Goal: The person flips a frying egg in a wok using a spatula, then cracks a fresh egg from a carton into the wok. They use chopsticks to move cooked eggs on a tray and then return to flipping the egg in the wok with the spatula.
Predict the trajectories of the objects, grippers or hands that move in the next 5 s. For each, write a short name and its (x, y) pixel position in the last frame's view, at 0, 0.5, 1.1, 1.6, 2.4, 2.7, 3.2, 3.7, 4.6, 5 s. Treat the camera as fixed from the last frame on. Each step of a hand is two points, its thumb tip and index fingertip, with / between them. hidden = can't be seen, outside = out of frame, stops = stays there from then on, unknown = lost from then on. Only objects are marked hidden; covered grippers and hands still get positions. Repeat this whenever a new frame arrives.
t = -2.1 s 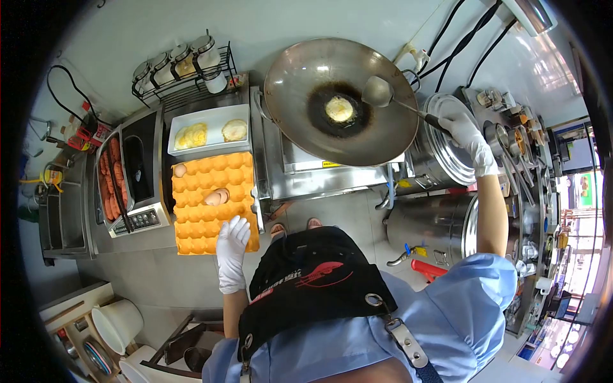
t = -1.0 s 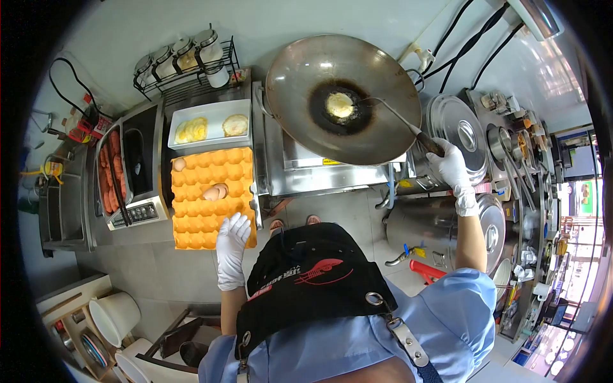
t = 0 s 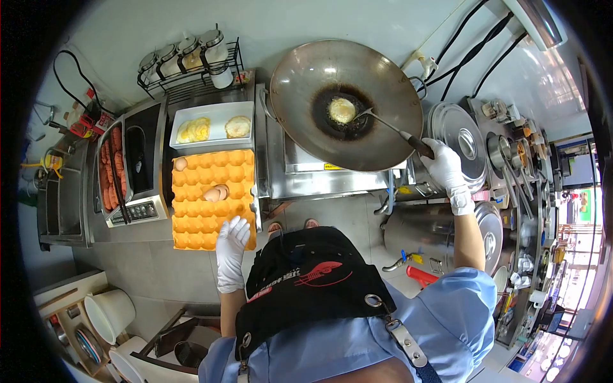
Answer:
metal spatula with dark handle: (389, 125) (374, 108) (356, 89) (354, 87) (320, 60) (303, 55) (285, 52) (290, 51) (305, 52) (306, 52)
fried egg: (342, 110) (330, 97) (313, 80) (313, 80) (306, 79) (301, 79) (296, 78) (298, 77) (303, 75) (304, 76)
right hand: (425, 158)/(425, 142) (410, 137)/(409, 121) (394, 113)/(392, 99) (393, 108)/(391, 94) (350, 48)/(347, 42) (320, 34)/(318, 29) (289, 27)/(290, 24) (300, 26)/(301, 25) (326, 32)/(326, 29) (322, 27)/(323, 24)

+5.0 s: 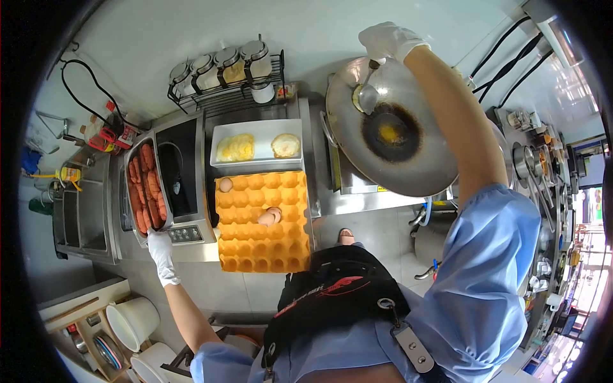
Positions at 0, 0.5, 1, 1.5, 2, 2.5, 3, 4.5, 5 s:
metal spatula with dark handle: (369, 77) (374, 75) (389, 70) (407, 57) (406, 88) (383, 81) (362, 78) (367, 69) (368, 70)
fried egg: (358, 98) (364, 96) (379, 92) (382, 99) (385, 101) (370, 103) (360, 104) stops
pair of long dark chopsticks: (146, 196) (259, 170) (349, 129) (352, 121) (349, 125) (320, 131) (313, 136) (340, 143) (349, 138)
left hand: (159, 231)/(152, 226) (237, 209)/(229, 189) (327, 147)/(324, 147) (328, 141)/(325, 143) (325, 146)/(320, 149) (295, 164)/(283, 168) (282, 173)/(274, 177) (312, 171)/(309, 172) (331, 160)/(328, 162)
right hand: (387, 52)/(385, 48) (389, 49)/(387, 45) (402, 43)/(400, 39) (442, 50)/(436, 45) (435, 82)/(430, 79) (405, 66)/(407, 63) (374, 53)/(373, 51) (379, 40)/(379, 39) (376, 37)/(377, 36)

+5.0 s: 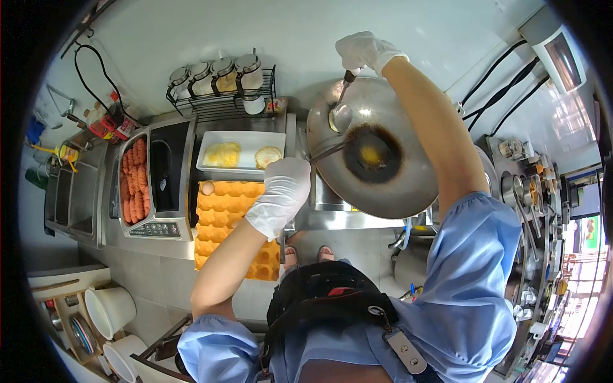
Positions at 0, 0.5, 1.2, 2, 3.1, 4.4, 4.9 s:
metal spatula with dark handle: (344, 90) (344, 90) (376, 104) (343, 94) (403, 98) (336, 129) (259, 155)
fried egg: (334, 119) (335, 119) (342, 123) (330, 117) (337, 122) (281, 126) (237, 151)
pair of long dark chopsticks: (321, 155) (324, 149) (327, 143) (300, 155) (319, 138) (189, 196) (187, 201)
left hand: (299, 174)/(297, 177) (303, 167)/(300, 171) (302, 160)/(296, 164) (272, 176)/(263, 182) (295, 153)/(290, 156) (175, 238)/(173, 235) (176, 234)/(177, 237)
right hand: (354, 58)/(356, 57) (358, 58)/(361, 56) (406, 89)/(404, 85) (355, 70)/(356, 68) (438, 98)/(446, 105) (402, 121)/(411, 137) (286, 148)/(292, 156)

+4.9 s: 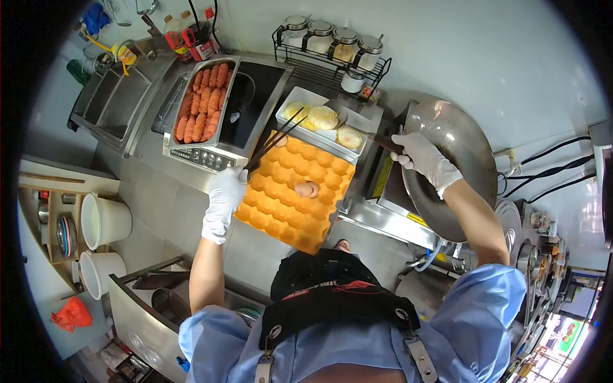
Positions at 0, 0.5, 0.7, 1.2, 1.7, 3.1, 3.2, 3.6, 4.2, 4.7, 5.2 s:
metal spatula with dark handle: (359, 131) (362, 135) (364, 136) (372, 133) (425, 155) (493, 228) stops
pair of long dark chopsticks: (271, 143) (274, 142) (275, 143) (278, 141) (279, 131) (252, 175) (227, 160) (206, 97) (216, 93) (214, 106) (214, 106)
brown egg: (281, 140) (281, 140) (281, 140) (281, 140) (281, 140) (281, 140) (281, 140) (281, 140) (278, 138) (342, 181) (422, 241)
left hand: (245, 171)/(242, 174) (248, 167)/(244, 170) (249, 167)/(245, 169) (252, 166)/(248, 168) (248, 171)/(246, 169) (260, 233)/(257, 227) (238, 217)/(233, 212) (202, 130)/(196, 132) (210, 126)/(195, 120) (196, 154)/(188, 141) (291, 158)/(291, 145)
right hand: (394, 138)/(395, 147) (391, 143)/(392, 152) (393, 143)/(394, 153) (394, 148)/(398, 161) (461, 193)/(452, 204) (495, 253)/(509, 243) (499, 253)/(514, 245) (401, 225)/(404, 215) (279, 140)/(276, 130) (279, 136)/(279, 130) (437, 248)/(432, 229)

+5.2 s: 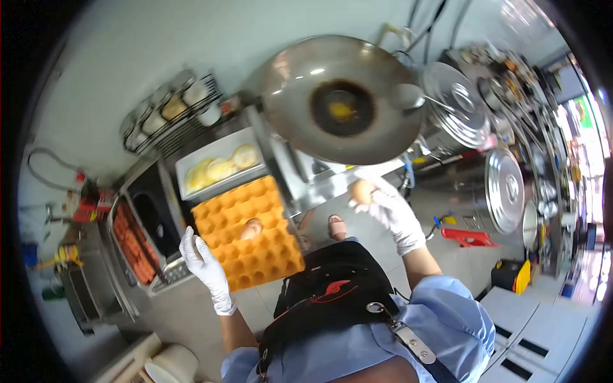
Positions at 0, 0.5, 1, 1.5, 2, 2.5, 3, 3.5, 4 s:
brown egg: (362, 191) (424, 137) (423, 136) (422, 135) (423, 134) (423, 133) (421, 136) (424, 135) (432, 134)
left hand: (198, 240)/(190, 230) (296, 193)/(291, 179) (299, 208)/(295, 199) (288, 224)/(284, 216) (284, 224)/(281, 217) (267, 244)/(262, 239) (269, 240)/(266, 233) (275, 233)/(274, 225) (293, 209)/(291, 201)
right hand: (375, 191)/(358, 176) (424, 143)/(432, 128) (423, 142)/(429, 126) (423, 141)/(429, 126) (422, 141)/(428, 127) (420, 140)/(427, 125) (420, 141)/(426, 127) (423, 141)/(432, 127) (429, 140)/(438, 127)

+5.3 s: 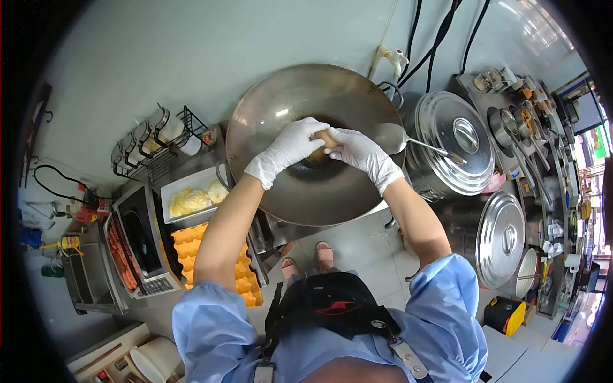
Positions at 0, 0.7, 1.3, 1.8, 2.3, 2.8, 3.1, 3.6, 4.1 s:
brown egg: (326, 138) (319, 132) (316, 135) (317, 136) (316, 135) (318, 135) (316, 129) (315, 122) (312, 125)
left hand: (322, 143)/(327, 127) (315, 134)/(323, 123) (313, 136)/(320, 123) (312, 137)/(320, 125) (310, 136)/(318, 124) (311, 137)/(318, 126) (308, 135)/(317, 123) stops
right hand: (334, 127)/(323, 135) (319, 122)/(318, 130) (316, 125)/(316, 134) (315, 125)/(315, 135) (317, 127)/(316, 135) (317, 131)/(318, 134) (317, 128)/(321, 126) (316, 123)/(322, 119) (314, 125)/(319, 120)

